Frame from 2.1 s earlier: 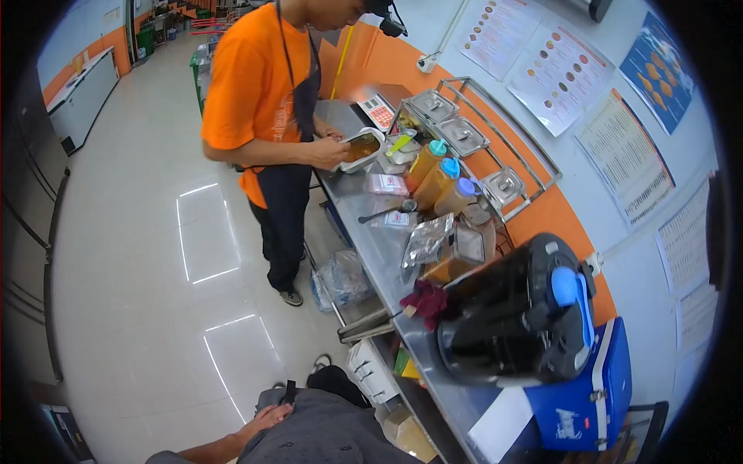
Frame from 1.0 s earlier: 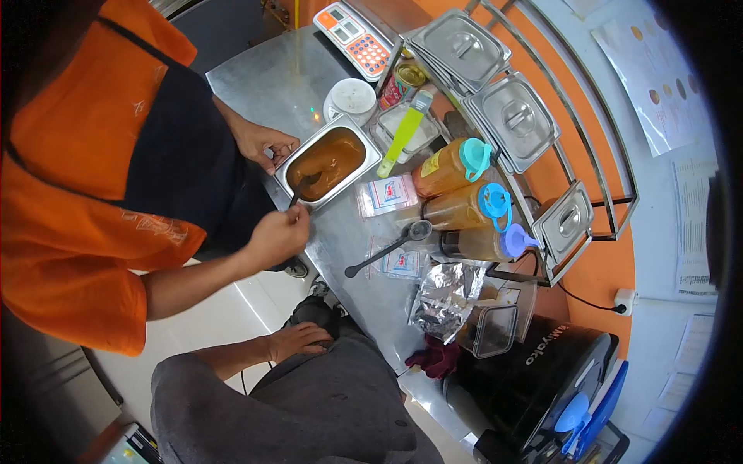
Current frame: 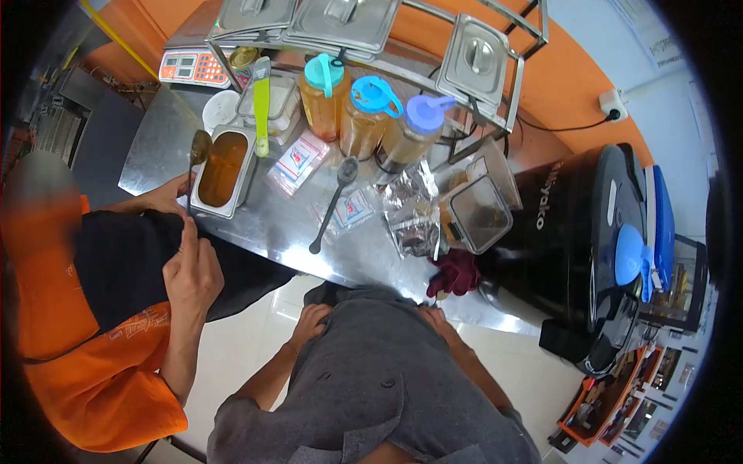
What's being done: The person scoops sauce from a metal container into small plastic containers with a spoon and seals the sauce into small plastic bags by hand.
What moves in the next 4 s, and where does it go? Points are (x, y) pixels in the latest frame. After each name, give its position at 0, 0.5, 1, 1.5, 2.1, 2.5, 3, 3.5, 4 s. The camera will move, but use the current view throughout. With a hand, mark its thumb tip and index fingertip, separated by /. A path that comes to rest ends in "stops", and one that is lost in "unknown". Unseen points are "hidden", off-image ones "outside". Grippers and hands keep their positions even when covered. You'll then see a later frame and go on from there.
large steel pan lid: (341, 14) (341, 14) (341, 14) (341, 14) (341, 14) (354, 9) outside outside outside
left hand: (330, 330)/(330, 320) (322, 228)/(319, 226) (431, 357)/(425, 352) (452, 346)/(445, 341) (386, 67)/(363, 69) (355, 9)/(341, 3) outside outside outside
right hand: (420, 329)/(413, 308) (423, 338)/(413, 315) (442, 397)/(446, 378) (458, 391)/(459, 391) (460, 342)/(458, 344) (426, 329)/(424, 328) (422, 285)/(420, 283) (434, 235)/(432, 234) (429, 263)/(427, 262)

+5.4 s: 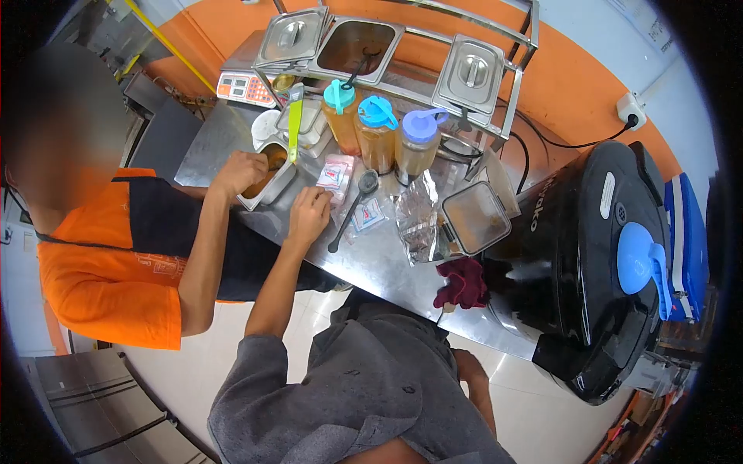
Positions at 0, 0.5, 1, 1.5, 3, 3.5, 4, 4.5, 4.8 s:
small clear zip bag: hidden hidden hidden hidden hidden hidden (380, 262) (391, 258) (386, 240)
bunch of clear plastic bags: hidden hidden hidden hidden (379, 250) (381, 251) (359, 255) stops
left hand: (328, 201)/(331, 196) (331, 197)/(328, 189) (328, 197)/(332, 185) (319, 196)/(321, 189) (362, 245)/(358, 234) (361, 239)/(360, 229) (380, 260)/(384, 258) (385, 258)/(388, 254) (381, 241)/(383, 236)
right hand: (447, 363)/(449, 359) (336, 260)/(337, 251) (355, 278)/(357, 269) (338, 252)/(344, 231) (389, 268)/(404, 249) (404, 276)/(414, 252) (382, 266)/(391, 255) (394, 256)/(391, 253) (392, 250)/(395, 245)

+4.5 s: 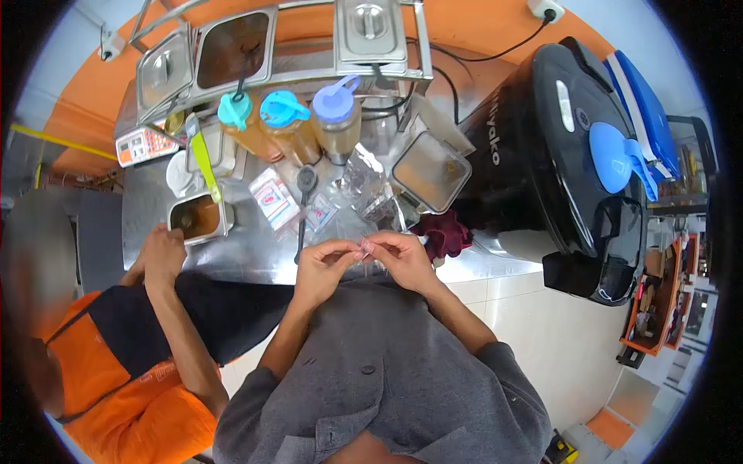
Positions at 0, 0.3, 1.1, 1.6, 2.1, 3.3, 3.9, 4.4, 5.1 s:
black sauce spoon: (244, 72) (244, 72) (244, 72) (244, 72) (244, 72) (244, 72) (244, 72) (237, 56) (237, 67)
small clear zip bag: (363, 251) (351, 239) (348, 202) (328, 194) (301, 218) (289, 228) (281, 226) (250, 212) (184, 188)
left hand: (359, 254)/(359, 249) (346, 241)/(346, 235) (339, 218)/(337, 213) (315, 190)/(296, 181) (283, 221)/(275, 212) (272, 219)/(260, 221) (307, 256)/(279, 197) (265, 227)/(246, 191) (178, 206)/(189, 171)
right hand: (366, 247)/(361, 245) (362, 247)/(363, 239) (357, 231)/(370, 216) (357, 203)/(364, 200) (312, 209)/(307, 197) (305, 218)/(305, 215) (286, 203)/(285, 175) (227, 73)/(236, 61) (258, 56)/(257, 53)

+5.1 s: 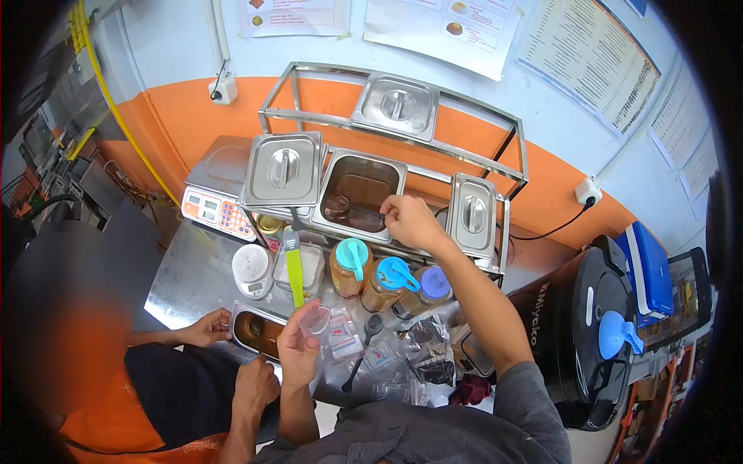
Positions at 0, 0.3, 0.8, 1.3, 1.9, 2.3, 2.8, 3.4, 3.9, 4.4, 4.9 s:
black sauce spoon: (358, 209) (367, 204) (371, 188) (372, 214) (360, 216) (369, 212) (407, 195) (396, 188) (381, 174) (383, 165) (379, 210)
small clear zip bag: (313, 321) (296, 307) (305, 302) (307, 293) (285, 288) (291, 248) (355, 213) (355, 204) (348, 185) (344, 180) (329, 191)
left hand: (315, 340)/(313, 303) (298, 322)/(291, 287) (310, 308)/(297, 286) (307, 299)/(304, 280) (292, 294)/(276, 271) (307, 256)/(291, 231) (366, 221)/(355, 194) (370, 213)/(360, 188) (372, 192)/(351, 160) (359, 184)/(336, 156) (308, 186)/(320, 162)
right hand: (392, 219)/(388, 212) (401, 225)/(397, 220) (390, 199)/(391, 195) (410, 221)/(401, 214) (392, 227)/(385, 222) (405, 232)/(399, 225) (455, 212)/(446, 207) (449, 188)/(434, 182) (421, 201)/(422, 191) (436, 199)/(434, 188) (414, 223)/(410, 216)

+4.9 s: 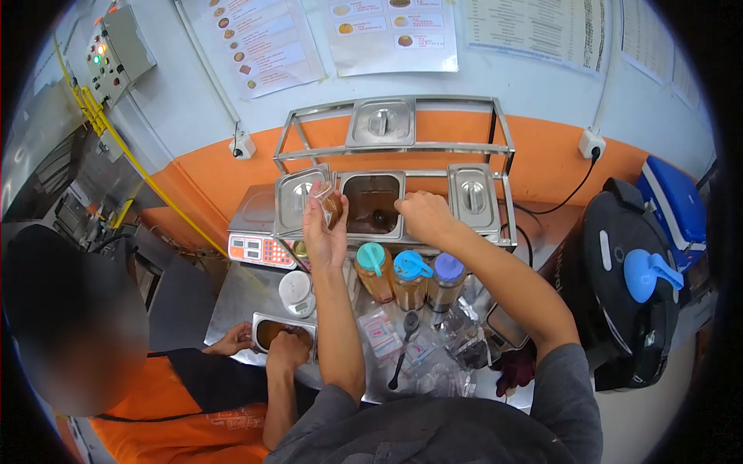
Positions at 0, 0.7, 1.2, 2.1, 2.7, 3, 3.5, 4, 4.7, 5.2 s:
black sauce spoon: (387, 215) (391, 234) stops
small clear zip bag: (329, 203) (408, 366) (430, 369) (433, 378) (431, 383) (434, 384) (434, 379) (431, 373) (429, 378) (438, 370)
left hand: (310, 201)/(318, 183) (392, 358)/(416, 354) (415, 364)/(430, 359) (424, 379)/(428, 378) (423, 383)/(424, 381) (426, 386)/(430, 386) (428, 379)/(430, 378) (421, 372)/(418, 368) (411, 368)/(412, 371) (414, 358)/(414, 351)
right hand: (412, 216)/(408, 211) (434, 362)/(426, 362) (445, 364)/(442, 363) (441, 374)/(439, 369) (438, 379)/(437, 375) (440, 378)/(439, 376) (439, 376)/(440, 373) (440, 375)/(445, 371) (431, 380)/(434, 371) (442, 368)/(442, 365)

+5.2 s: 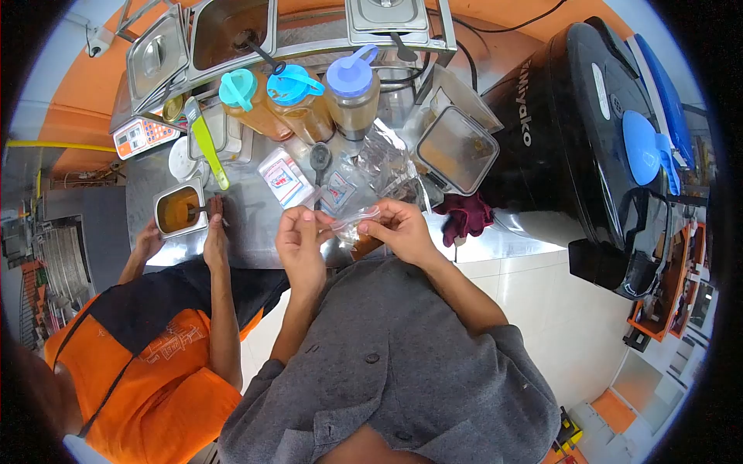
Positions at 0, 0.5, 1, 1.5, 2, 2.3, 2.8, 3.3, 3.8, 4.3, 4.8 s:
small clear zip bag: (356, 230) (365, 237) (366, 229) (377, 216) (366, 217) (359, 225) (354, 232) (367, 234) (360, 250) (294, 221) (284, 223)
left hand: (319, 218)/(318, 206) (354, 207)/(354, 207) (358, 217)/(357, 219) (358, 228)/(355, 223) (354, 228)/(349, 222) (351, 226)/(347, 222) (346, 230)/(343, 227) (356, 246)/(352, 232) (347, 268)/(346, 262) (289, 221)/(288, 222) (260, 202)/(257, 199)
right hand: (363, 225)/(363, 220) (371, 231)/(370, 219) (377, 223)/(376, 218) (396, 208)/(394, 202) (379, 215)/(379, 207) (362, 228)/(362, 220) (358, 234)/(356, 228) (369, 237)/(369, 229) (365, 250)/(373, 250) (374, 249)/(372, 236) (377, 241)/(378, 234)

